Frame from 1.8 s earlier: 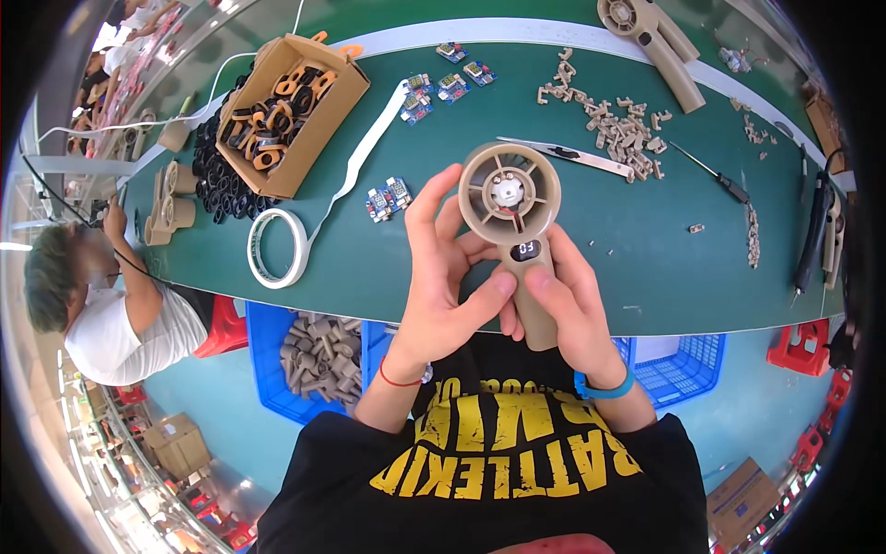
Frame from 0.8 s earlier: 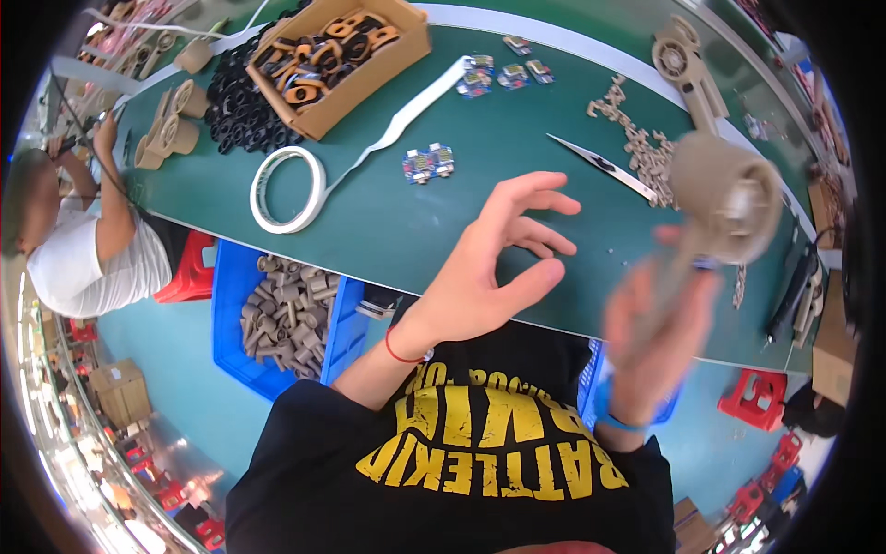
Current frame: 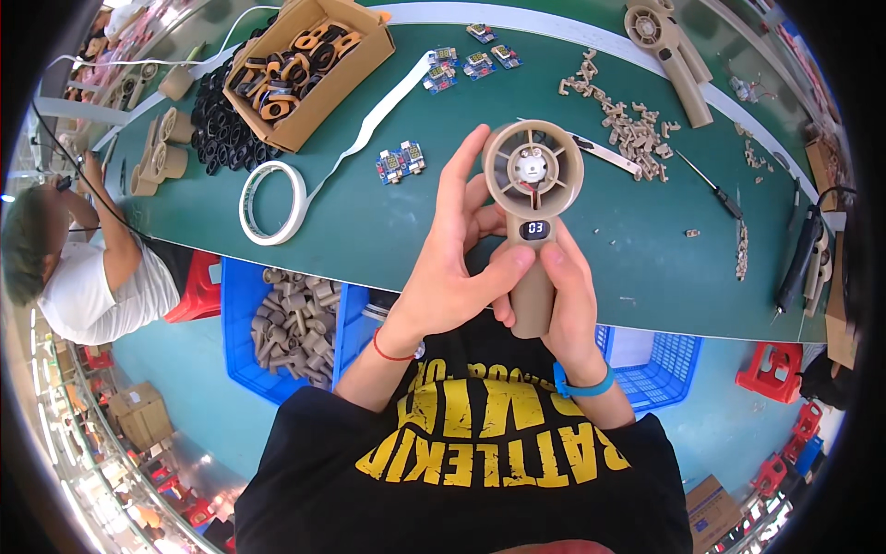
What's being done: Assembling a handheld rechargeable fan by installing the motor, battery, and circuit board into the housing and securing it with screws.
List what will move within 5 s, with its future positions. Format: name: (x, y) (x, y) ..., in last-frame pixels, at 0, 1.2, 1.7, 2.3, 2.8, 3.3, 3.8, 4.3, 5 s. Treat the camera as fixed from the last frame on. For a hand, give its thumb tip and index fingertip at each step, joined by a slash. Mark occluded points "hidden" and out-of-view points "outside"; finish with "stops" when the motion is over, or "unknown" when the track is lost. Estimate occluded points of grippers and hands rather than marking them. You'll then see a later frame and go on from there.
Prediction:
beige handheld fan with display: (533, 222) (532, 220) (528, 218) (536, 223) (527, 420) (478, 399) (497, 399) (505, 356) (529, 358)
black electric screwdriver: (799, 263) (799, 263) (799, 263) (799, 263) (799, 263) (772, 240) (743, 218) (742, 249) (711, 343)
left hand: (525, 249)/(476, 131) (525, 246)/(476, 132) (519, 242)/(473, 128) (522, 267)/(469, 133) (594, 423)/(608, 405) (522, 311)/(528, 377) (539, 345)/(525, 403) (545, 358)/(543, 354) (566, 369)/(570, 355)
right hand: (552, 237)/(504, 220) (546, 241)/(504, 219) (542, 237)/(499, 216) (581, 295)/(566, 238) (751, 310)/(719, 259) unknown

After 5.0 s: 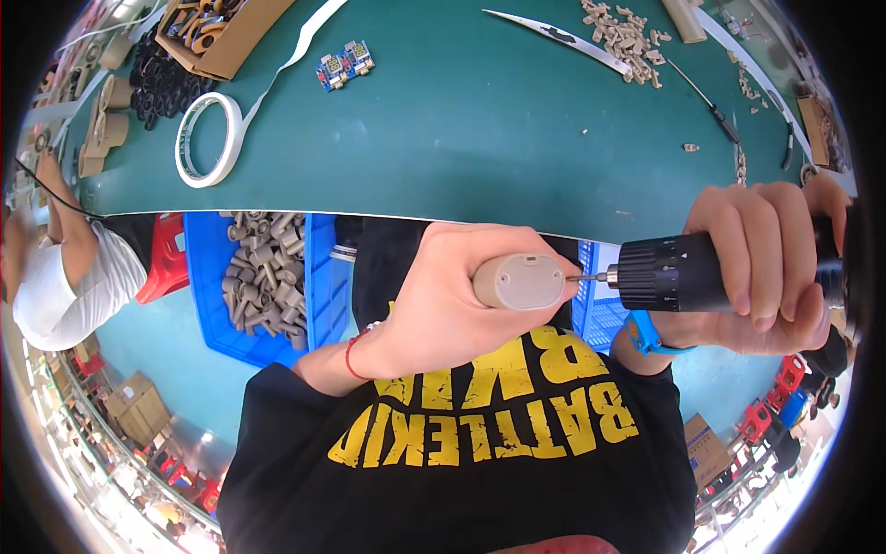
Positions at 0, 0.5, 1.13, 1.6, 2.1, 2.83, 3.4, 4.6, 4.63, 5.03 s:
beige handheld fan with display: (515, 283) (507, 283) (521, 287) (503, 276) (516, 292) (492, 291) (491, 236) (543, 260) (543, 261) (488, 264)
black electric screwdriver: (720, 270) (722, 280) (718, 295) (739, 286) (709, 287) (751, 171) (752, 207) (748, 273) (746, 269) (781, 237)
left hand: (562, 294)/(565, 278) (553, 291)/(557, 275) (558, 298)/(559, 278) (539, 297)/(527, 280) (550, 309)/(527, 297) (535, 316)/(514, 306) (553, 245)/(558, 187) (565, 290)/(562, 272) (571, 294)/(565, 271) (539, 284)/(523, 261)
right hand: (811, 321)/(829, 223) (797, 339)/(822, 243) (799, 342)/(829, 272) (806, 355)/(839, 288) (797, 348)/(823, 301) (776, 207)/(802, 154) (824, 237)/(837, 185) (773, 323)/(807, 268) (771, 321)/(806, 266) unknown

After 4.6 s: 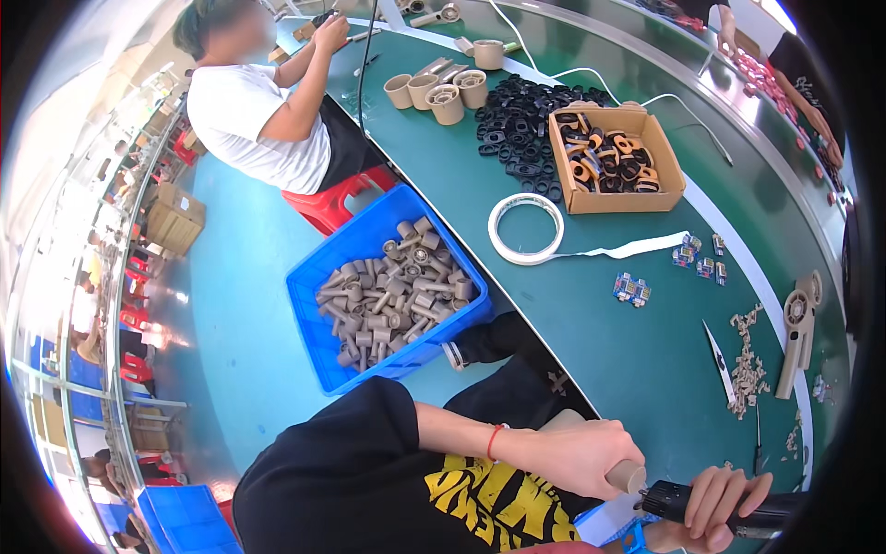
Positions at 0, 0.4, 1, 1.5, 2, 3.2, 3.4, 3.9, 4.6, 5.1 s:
beige handheld fan with display: (616, 468) (599, 449) (586, 461) (589, 466) (601, 436) hidden hidden (790, 482) hidden hidden
black electric screwdriver: (720, 510) (743, 518) (714, 485) (707, 501) hidden hidden hidden hidden hidden hidden
left hand: (614, 495)/(620, 482) (617, 475)/(620, 458) (606, 482)/(610, 466) (607, 493)/(611, 471) (652, 381)/(622, 434) (647, 458)/(654, 455) (639, 462)/(648, 461) (632, 449)/(643, 452) (639, 434)/(649, 436) (645, 440)/(655, 442)

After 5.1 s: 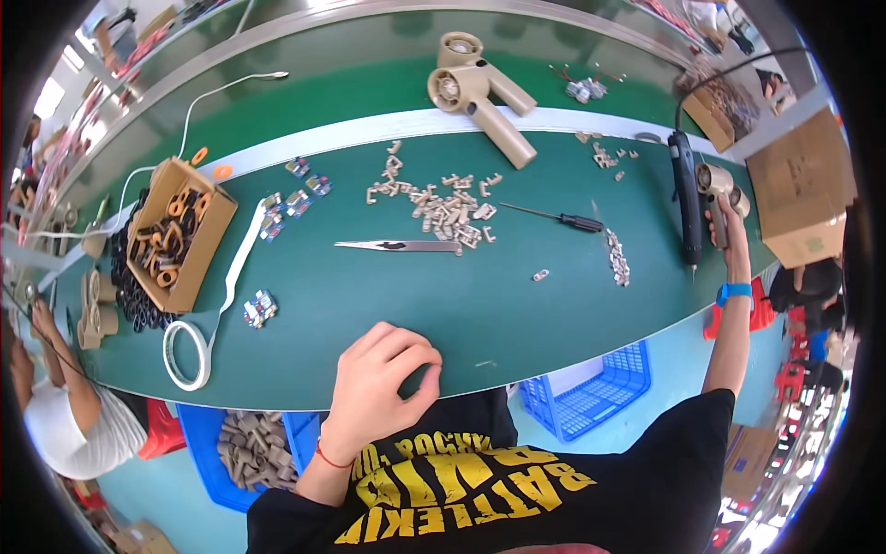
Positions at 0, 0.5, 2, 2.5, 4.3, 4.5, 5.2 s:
beige handheld fan with display: (720, 211) (703, 247) (703, 247) (703, 247) hidden hidden hidden
black electric screwdriver: (685, 198) (685, 198) (685, 198) (685, 198) (740, 231) (666, 225) (444, 411)
beige handheld fan with display: (482, 114) (482, 114) (428, 320) (417, 301) (430, 423) (408, 435) (426, 432)
left hand: (425, 368)/(430, 364) (412, 395)/(421, 381) outside (441, 479)/(433, 458) (439, 462)/(436, 454) (424, 456)/(424, 453) (450, 452)/(440, 433)
right hand: (718, 194)/(707, 207) (574, 111)/(575, 92) (404, 350)/(399, 324) (411, 353)/(407, 317) (767, 201)/(752, 189) (746, 224)/(719, 155) (568, 421)/(537, 386)

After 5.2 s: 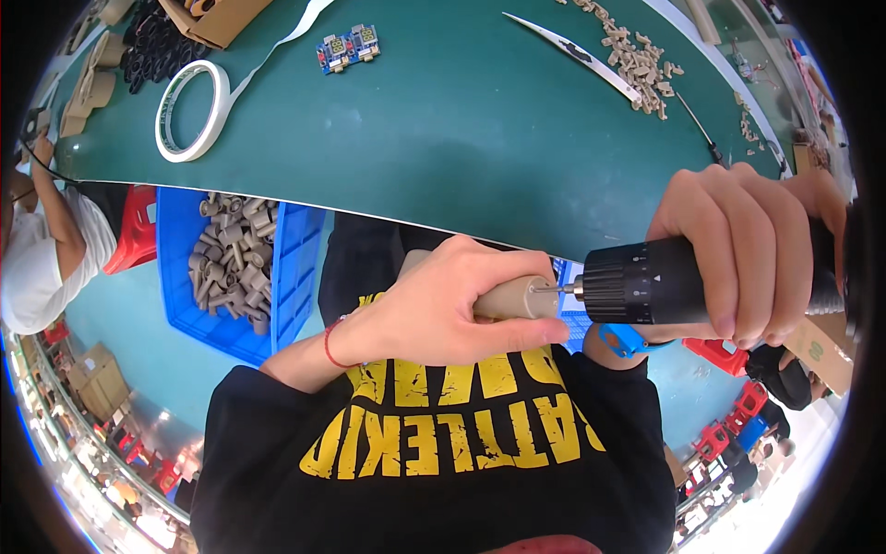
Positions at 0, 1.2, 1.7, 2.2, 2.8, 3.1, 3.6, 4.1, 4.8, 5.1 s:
black electric screwdriver: (699, 280) (682, 293) (683, 286) (702, 270) (743, 215) (745, 236) (715, 279) (706, 293) (725, 282) (714, 279)
beige handheld fan with display: (505, 298) (517, 305) (512, 303) (514, 291) (507, 257) (534, 243) (512, 287) (513, 293) (519, 277) (516, 286)
left hand: (558, 337)/(544, 306) (545, 342)/(548, 309) (549, 339)/(541, 311) (551, 320)/(540, 300) (566, 154)/(554, 141) (589, 242)/(589, 218) (542, 325)/(567, 277) (540, 325)/(556, 277) (547, 315)/(558, 265) (544, 324)/(554, 272)
right hand: (812, 341)/(843, 291) (803, 313)/(795, 300) (816, 294)/(797, 286) (812, 286)/(799, 287) (816, 281)/(803, 194) (833, 257)/(826, 226) (819, 273)/(812, 266) (786, 351)/(792, 315) (825, 290)/(810, 304) (817, 297)/(805, 296)

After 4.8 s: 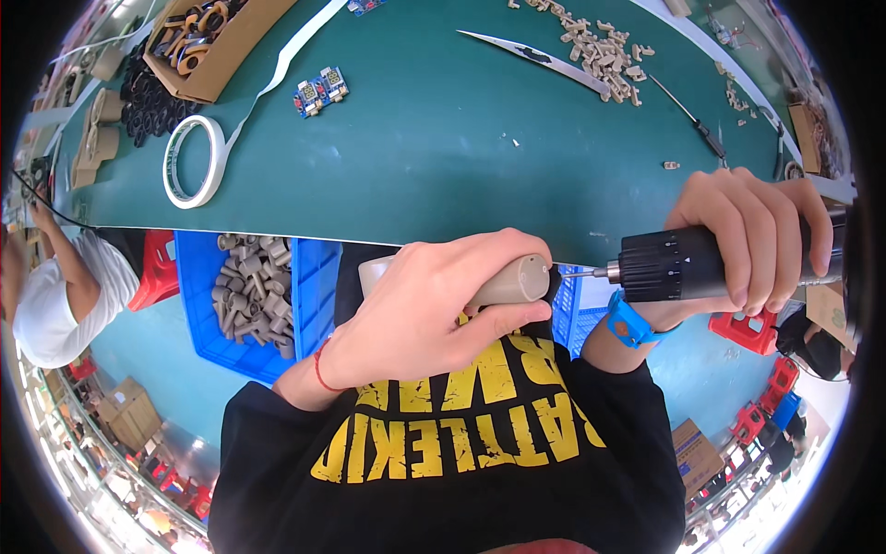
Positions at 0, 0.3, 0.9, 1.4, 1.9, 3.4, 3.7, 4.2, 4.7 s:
black electric screwdriver: (720, 260) (705, 260) (700, 282) (690, 280) (678, 285) (777, 245) (797, 195) (808, 206) (808, 206)
beige handheld fan with display: (498, 283) (497, 292) (499, 302) (506, 317) (503, 339) (464, 346) (473, 342) (490, 359) (430, 298)
left hand: (531, 316)/(535, 267) (529, 326)/(532, 275) (543, 337)/(519, 292) (541, 352)/(535, 302) (533, 370)/(519, 325) (490, 259)/(519, 325) (476, 215)/(515, 310) (530, 283)/(564, 298) (529, 283)/(542, 244)
right hand: (828, 253)/(811, 273) (819, 263)/(803, 265) (808, 309)/(796, 304) (816, 293)/(809, 286) (810, 270)/(804, 250) (838, 223)/(814, 177) (810, 173)/(794, 179) (733, 202)/(750, 149) (524, 286)/(521, 232)

